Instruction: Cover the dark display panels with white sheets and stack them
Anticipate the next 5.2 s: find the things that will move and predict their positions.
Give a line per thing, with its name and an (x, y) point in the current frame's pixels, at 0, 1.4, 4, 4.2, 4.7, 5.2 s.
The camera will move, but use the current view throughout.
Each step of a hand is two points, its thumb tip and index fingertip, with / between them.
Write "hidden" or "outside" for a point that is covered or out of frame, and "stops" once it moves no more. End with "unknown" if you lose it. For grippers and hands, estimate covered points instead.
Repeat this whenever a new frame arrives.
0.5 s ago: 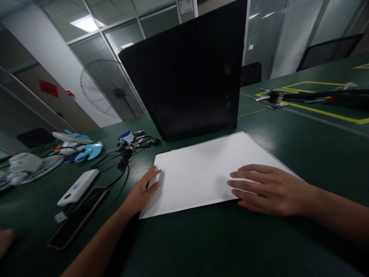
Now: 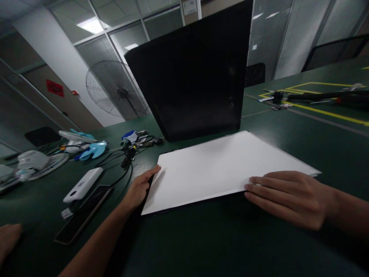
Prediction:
dark display panel: hidden (235, 175) hidden (223, 195) (219, 188) (219, 188)
translucent white sheet: (216, 171) (220, 165) (339, 136) (339, 136) (339, 136) (335, 136)
opaque white sheet: (216, 171) (222, 165) hidden hidden hidden hidden
left hand: (151, 184)/(161, 169) (160, 182)/(165, 168) (152, 171)/(159, 167) (163, 180)/(165, 171) (169, 189)/(166, 170) (168, 189)/(165, 171)
right hand: (268, 205)/(249, 197) (258, 185)/(247, 179) unknown

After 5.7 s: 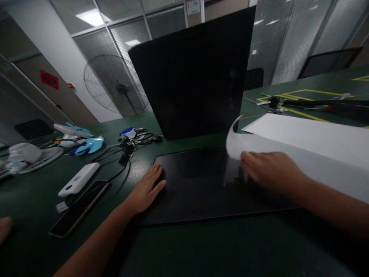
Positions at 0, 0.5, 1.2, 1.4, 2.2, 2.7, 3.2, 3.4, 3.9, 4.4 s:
translucent white sheet: (306, 163) (222, 183) (210, 177) (211, 178) (211, 178) (211, 178) (211, 178) (211, 178) hidden hidden
opaque white sheet: (317, 133) (317, 133) (317, 133) (317, 133) (308, 148) (303, 154) (245, 176) (231, 178) (214, 175) (212, 175)
left hand: (165, 181)/(162, 167) (165, 183)/(163, 165) (160, 177)/(162, 168) (161, 177)/(162, 168) (160, 178)/(162, 169) (160, 178)/(163, 169) (165, 179)/(163, 168) (166, 183)/(162, 167) (155, 175)/(158, 165) (156, 175)/(159, 166)
right hand: (245, 163)/(249, 163) (230, 239)/(205, 195) (227, 198)/(214, 179) (242, 160)/(235, 151) unknown

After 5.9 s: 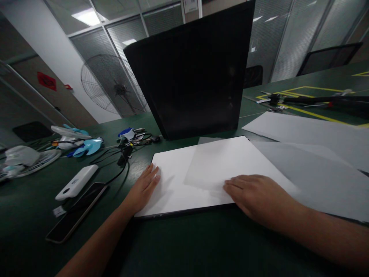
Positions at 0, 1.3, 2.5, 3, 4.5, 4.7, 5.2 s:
opaque white sheet: (210, 175) (210, 175) (210, 175) (210, 175) (210, 175) (212, 173) (216, 167)
translucent white sheet: (274, 173) (211, 175) hidden hidden hidden hidden hidden
translucent white sheet: (317, 134) (317, 134) (228, 175) (219, 174) (212, 175) (213, 173) (216, 167)
right hand: (236, 195)/(224, 191) (255, 149)/(250, 136) (222, 214)/(207, 187) (227, 209)/(215, 172) (231, 218)/(222, 214) (237, 221)/(227, 214) (251, 199)/(241, 198)

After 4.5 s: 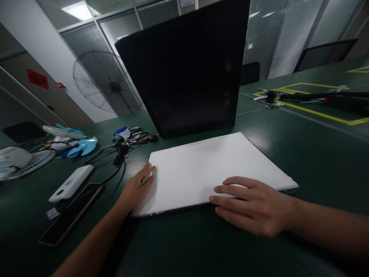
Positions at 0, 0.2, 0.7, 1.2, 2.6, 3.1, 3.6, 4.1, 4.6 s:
dark display panel: hidden (211, 176) (214, 173) (218, 165) hidden hidden hidden (205, 173) (209, 174)
opaque white sheet: (208, 173) (209, 171) (212, 164) (215, 157) hidden hidden hidden hidden hidden
translucent white sheet: (208, 173) (209, 171) (212, 165) (214, 158) hidden hidden (320, 135) stops
left hand: (155, 176)/(155, 167) (151, 171)/(153, 167) (152, 179)/(153, 165) (153, 182)/(159, 168) (156, 176)/(155, 164) (155, 176)/(154, 163) (147, 169)/(152, 163) (158, 180)/(160, 169) (160, 181)/(161, 169)
right hand: (227, 216)/(218, 212) (232, 219)/(222, 212) (247, 197)/(237, 196) (254, 179)/(242, 179) unknown

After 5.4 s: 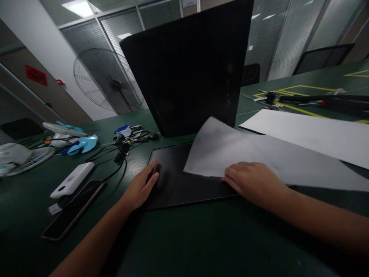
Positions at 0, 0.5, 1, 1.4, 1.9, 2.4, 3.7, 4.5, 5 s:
opaque white sheet: hidden hidden hidden hidden hidden (313, 136) (313, 136) (312, 145) (312, 152)
translucent white sheet: (317, 134) (317, 134) (317, 134) (317, 134) (321, 140) (260, 170) (209, 171) stops
translucent white sheet: (262, 158) (210, 172) (207, 170) (207, 170) (207, 170) (207, 170) hidden hidden hidden
right hand: (227, 177)/(230, 177) (218, 212)/(201, 186) (220, 187)/(214, 175) (268, 139)/(273, 129) (276, 138)/(278, 140) (222, 196)/(219, 192) (239, 156)/(242, 145) unknown

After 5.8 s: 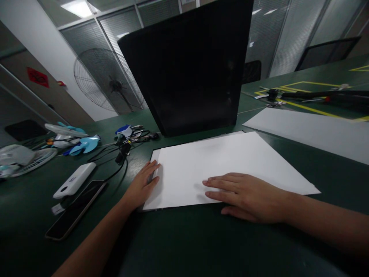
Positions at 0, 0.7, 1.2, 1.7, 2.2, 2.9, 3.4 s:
translucent white sheet: (317, 133) (317, 133) (317, 133) (323, 141) (262, 169) (242, 164) (217, 171)
opaque white sheet: (222, 171) (211, 169) stops
right hand: (225, 210)/(204, 193) (240, 153)/(242, 141) (271, 135)/(275, 128) (270, 137)/(276, 138) (225, 195)/(212, 187) (232, 167)/(231, 158) (240, 153)/(246, 137)

